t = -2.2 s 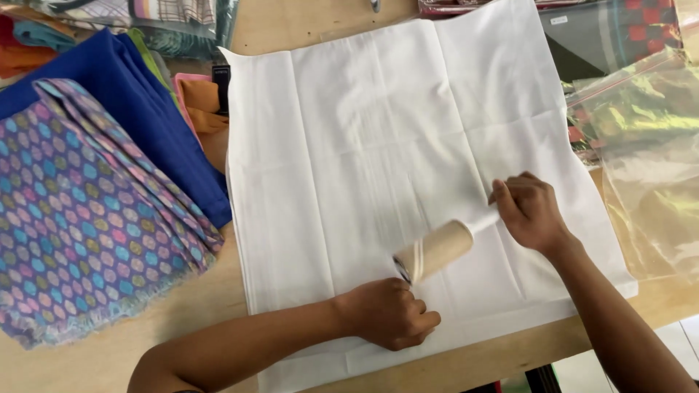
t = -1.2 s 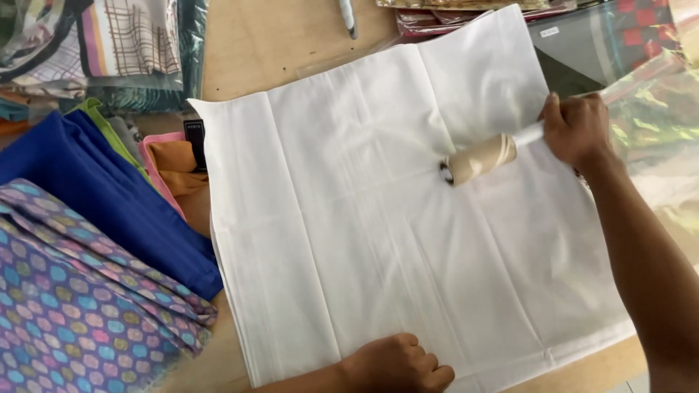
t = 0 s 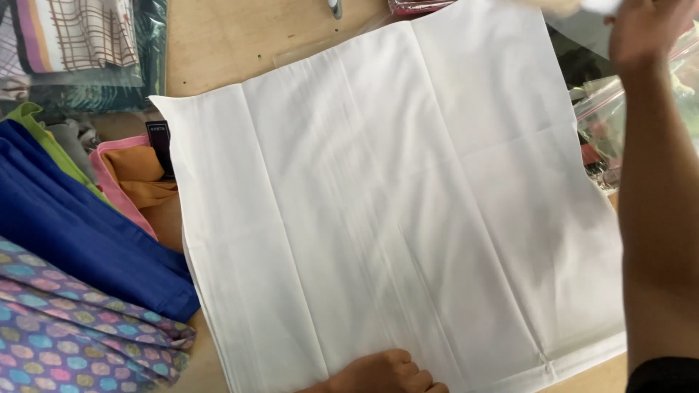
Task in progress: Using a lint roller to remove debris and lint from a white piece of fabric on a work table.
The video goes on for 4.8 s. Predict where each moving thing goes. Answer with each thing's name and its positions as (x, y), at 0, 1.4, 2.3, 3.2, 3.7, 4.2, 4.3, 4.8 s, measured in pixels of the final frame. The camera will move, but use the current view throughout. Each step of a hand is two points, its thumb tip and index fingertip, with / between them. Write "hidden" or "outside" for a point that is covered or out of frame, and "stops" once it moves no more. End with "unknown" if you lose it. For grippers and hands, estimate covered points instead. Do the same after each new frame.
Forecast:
lint roller with tan roll and white handle: (555, 4) (541, 8) (570, 124) (598, 270) (577, 297) (601, 282) (623, 268) (470, 294)
left hand: outside (420, 386)/outside (423, 390)/outside outside outside (419, 389)/outside outside (302, 270)/(294, 283)
right hand: (636, 13)/(623, 5) (646, 4)/(647, 42) outside/(680, 149) outside (630, 368)/(640, 369) (632, 350)/(652, 366) (655, 344)/(653, 375) (548, 316)/(576, 356)

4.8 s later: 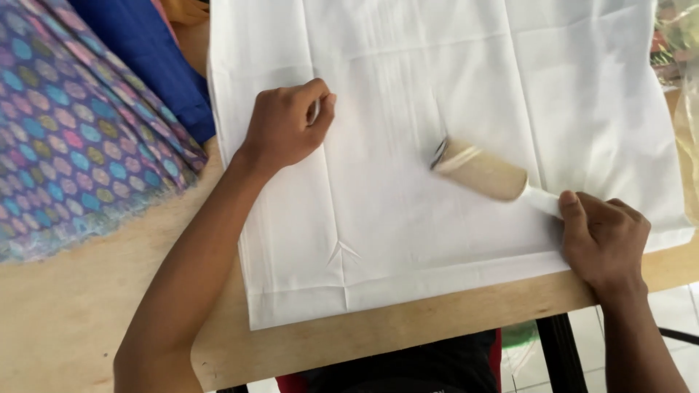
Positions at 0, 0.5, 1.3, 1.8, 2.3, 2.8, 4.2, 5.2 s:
lint roller with tan roll and white handle: (490, 175) (495, 241) (360, 217) (307, 186) (290, 226) (293, 220) (301, 257) (308, 295)
left hand: (327, 100)/(316, 114) (324, 102)/(314, 117) (262, 54)/(272, 80) (250, 48)/(263, 74) (270, 54)/(255, 86) (309, 90)/(291, 113) (306, 83)/(287, 106) (311, 96)/(290, 122)
right hand: (572, 194)/(593, 236) (583, 208)/(575, 242) (437, 221)/(443, 226) (367, 211)/(388, 184) (354, 227)/(372, 202) (354, 221)/(379, 200) (359, 242)/(400, 213) (363, 275)/(400, 233)

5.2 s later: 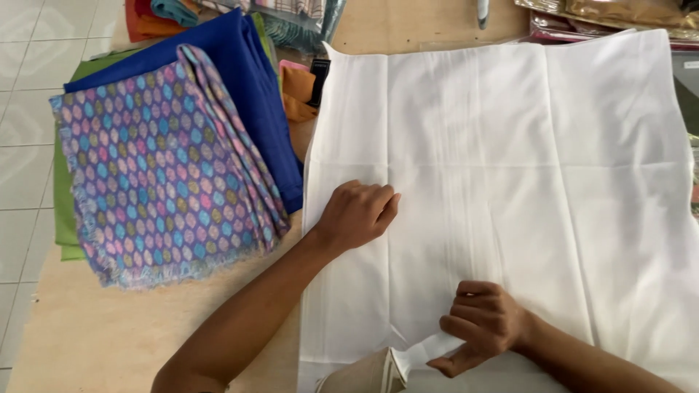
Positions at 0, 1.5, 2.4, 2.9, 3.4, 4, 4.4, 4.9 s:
lint roller with tan roll and white handle: (374, 374) (354, 341) (447, 238) (377, 124) (378, 92) (383, 83) (409, 21) (366, 152)
left hand: (393, 196)/(372, 213) (379, 195)/(372, 204) (350, 164)/(334, 196) (413, 248)/(390, 260) (407, 231)/(383, 246) (408, 232)/(382, 246) (405, 234)/(384, 247) (416, 264)/(400, 268)
right hand: (428, 366)/(462, 331) (413, 342)/(451, 324) (488, 261)/(492, 257) (423, 116)/(442, 108) (425, 57)/(456, 87) (449, 65)/(464, 77) (458, 29)/(457, 64) (421, 184)/(438, 173)

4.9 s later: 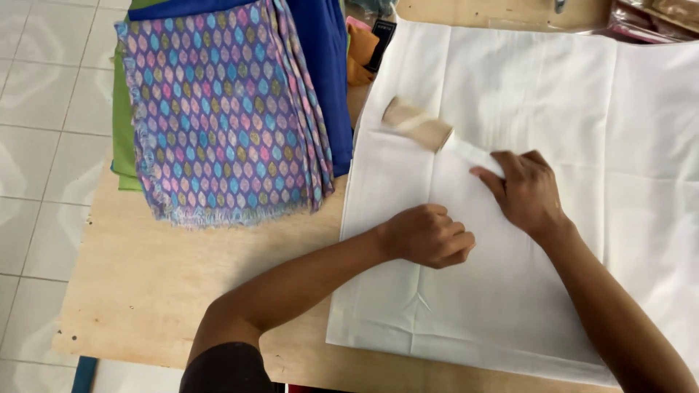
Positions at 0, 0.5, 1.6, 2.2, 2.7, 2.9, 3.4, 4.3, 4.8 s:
lint roller with tan roll and white handle: (426, 129) (440, 182) (408, 284) (411, 228) (404, 224) (388, 289) (393, 288) (387, 314) (406, 301)
left hand: (468, 245)/(449, 246) (409, 101)/(392, 112) (416, 111)/(396, 123) (417, 111)/(404, 124) (415, 112)/(398, 123) stops
right hand: (477, 169)/(495, 160) (502, 206)/(512, 197) (460, 280)/(492, 256) (467, 253)/(494, 246) (454, 250)/(487, 249) (446, 287)/(478, 272) (451, 289)/(483, 273) (445, 314)/(476, 302) (467, 303)/(489, 279)

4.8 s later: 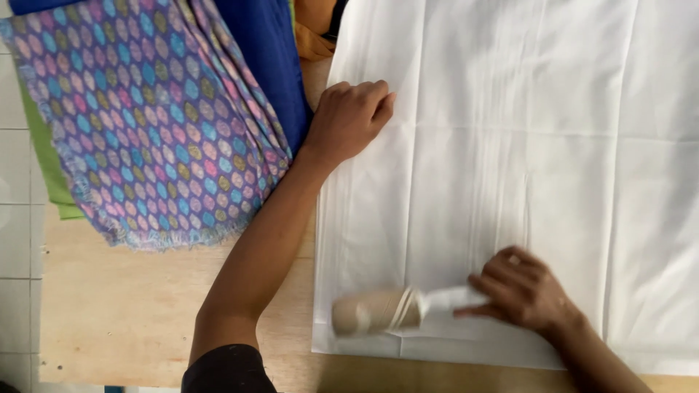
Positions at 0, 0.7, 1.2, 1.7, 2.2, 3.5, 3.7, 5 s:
lint roller with tan roll and white handle: (388, 310) (458, 217) (447, 259) (450, 272) (452, 245) (458, 309) (462, 258) (453, 293)
right hand: (453, 309)/(477, 284) (532, 241)/(544, 219) (521, 283)/(530, 261) (520, 298)/(530, 283) (520, 280)/(529, 261) (565, 276)/(549, 302) (569, 265)/(548, 284) (567, 281)/(544, 298)

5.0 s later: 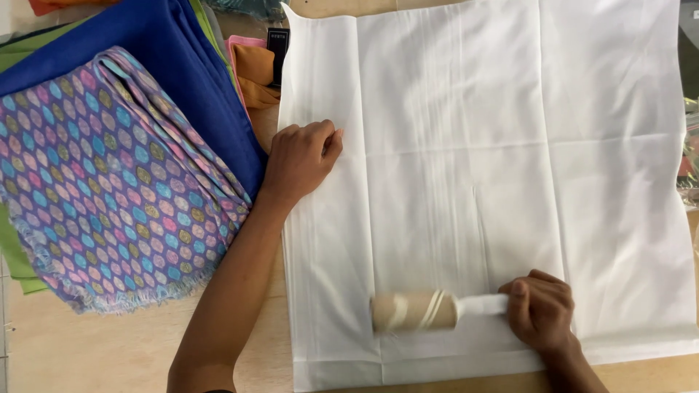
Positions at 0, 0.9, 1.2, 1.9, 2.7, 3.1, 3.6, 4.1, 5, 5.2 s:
lint roller with tan roll and white handle: (424, 311) (428, 305) (486, 211) (513, 264) (536, 262) (547, 278) (553, 293) (569, 317) (608, 260) (593, 202)
left hand: (336, 134)/(320, 149) (341, 132)/(326, 151) (339, 133)/(319, 151) (342, 136)/(323, 150) (478, 159)/(460, 172) (478, 153)/(460, 170) (481, 152)/(462, 168) (477, 150)/(457, 167) stops
right hand: (522, 284)/(508, 302) (520, 271)/(513, 302) (587, 216)/(587, 257) (621, 241)/(638, 287) (638, 223)/(650, 266) (635, 222)/(650, 261) (630, 229)/(650, 266) (672, 284)/(683, 322) outside outside/(687, 256)

